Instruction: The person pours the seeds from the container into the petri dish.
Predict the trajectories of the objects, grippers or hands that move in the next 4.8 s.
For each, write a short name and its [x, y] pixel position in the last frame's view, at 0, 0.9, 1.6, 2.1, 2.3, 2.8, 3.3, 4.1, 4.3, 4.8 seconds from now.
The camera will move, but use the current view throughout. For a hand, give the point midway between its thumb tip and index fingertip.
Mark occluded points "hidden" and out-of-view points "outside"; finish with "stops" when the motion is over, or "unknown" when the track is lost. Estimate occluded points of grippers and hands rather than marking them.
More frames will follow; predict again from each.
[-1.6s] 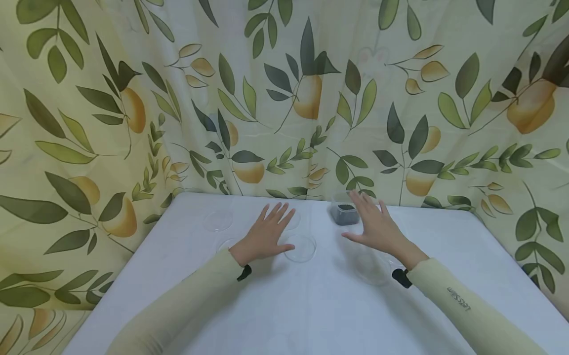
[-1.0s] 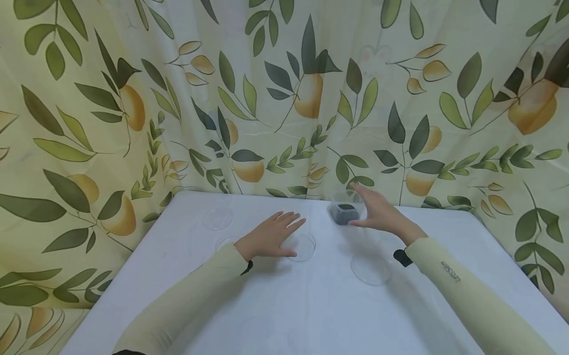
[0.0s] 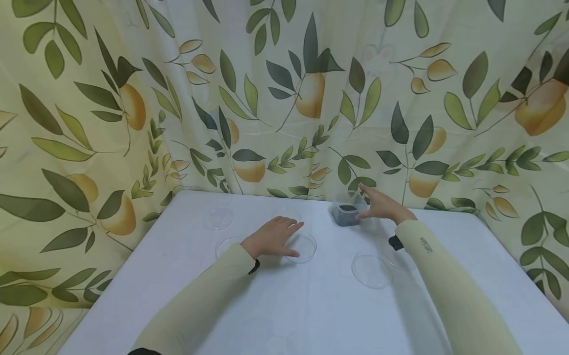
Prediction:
left hand: [311, 238] [306, 240] [306, 244] stops
right hand: [367, 201] [362, 205] [363, 211] [363, 214] [362, 215] [362, 214] [361, 213] [363, 213] [364, 212] [358, 212]

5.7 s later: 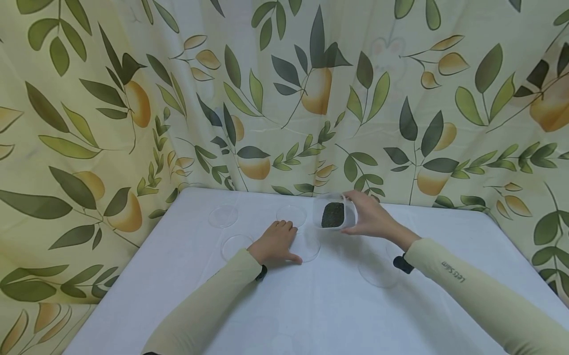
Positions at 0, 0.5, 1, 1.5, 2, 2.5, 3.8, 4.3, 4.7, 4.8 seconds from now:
clear square plastic seed container: [335, 213] [332, 215] [328, 218] [325, 218] [322, 218] stops
right hand: [351, 213] [348, 215] [344, 217] [341, 217] [339, 216] stops

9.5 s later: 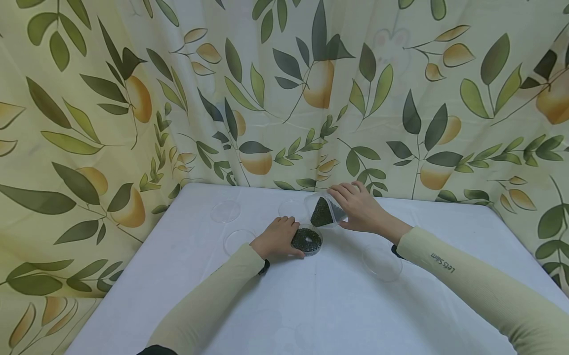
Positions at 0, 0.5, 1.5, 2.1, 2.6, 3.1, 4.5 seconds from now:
clear square plastic seed container: [325, 210] [325, 210] [329, 207] [332, 201] [333, 203] [334, 205] [348, 210]
right hand: [342, 207] [342, 206] [345, 205] [349, 200] [350, 202] [352, 204] [368, 207]

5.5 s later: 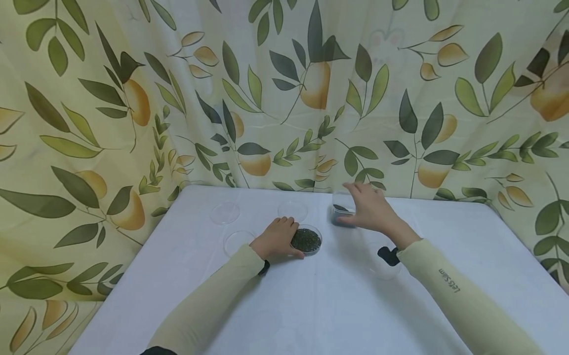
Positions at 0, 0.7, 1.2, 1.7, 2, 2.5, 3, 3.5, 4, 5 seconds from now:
left hand: [311, 241] [311, 241] [311, 241] [311, 242] [311, 242] [309, 238] [298, 218] [302, 210] stops
right hand: [351, 202] [328, 224] [324, 235] [322, 240] stops

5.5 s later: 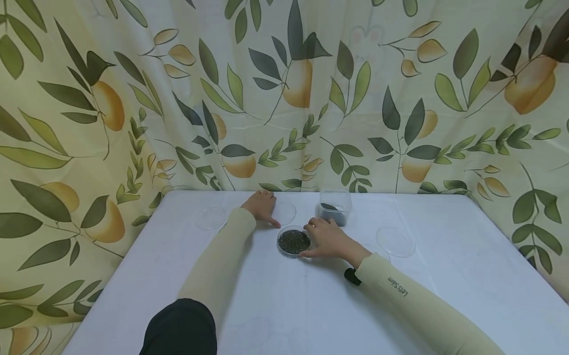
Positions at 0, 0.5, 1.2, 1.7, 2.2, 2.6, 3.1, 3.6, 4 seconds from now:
clear round petri dish lid: [282, 212] [279, 212] [277, 215] [277, 215] [278, 214] [274, 214] [276, 215] [280, 219] [287, 226]
left hand: [287, 213] [284, 211] [284, 211] [283, 211] [283, 211] [281, 212] [285, 215] [292, 221] [299, 226]

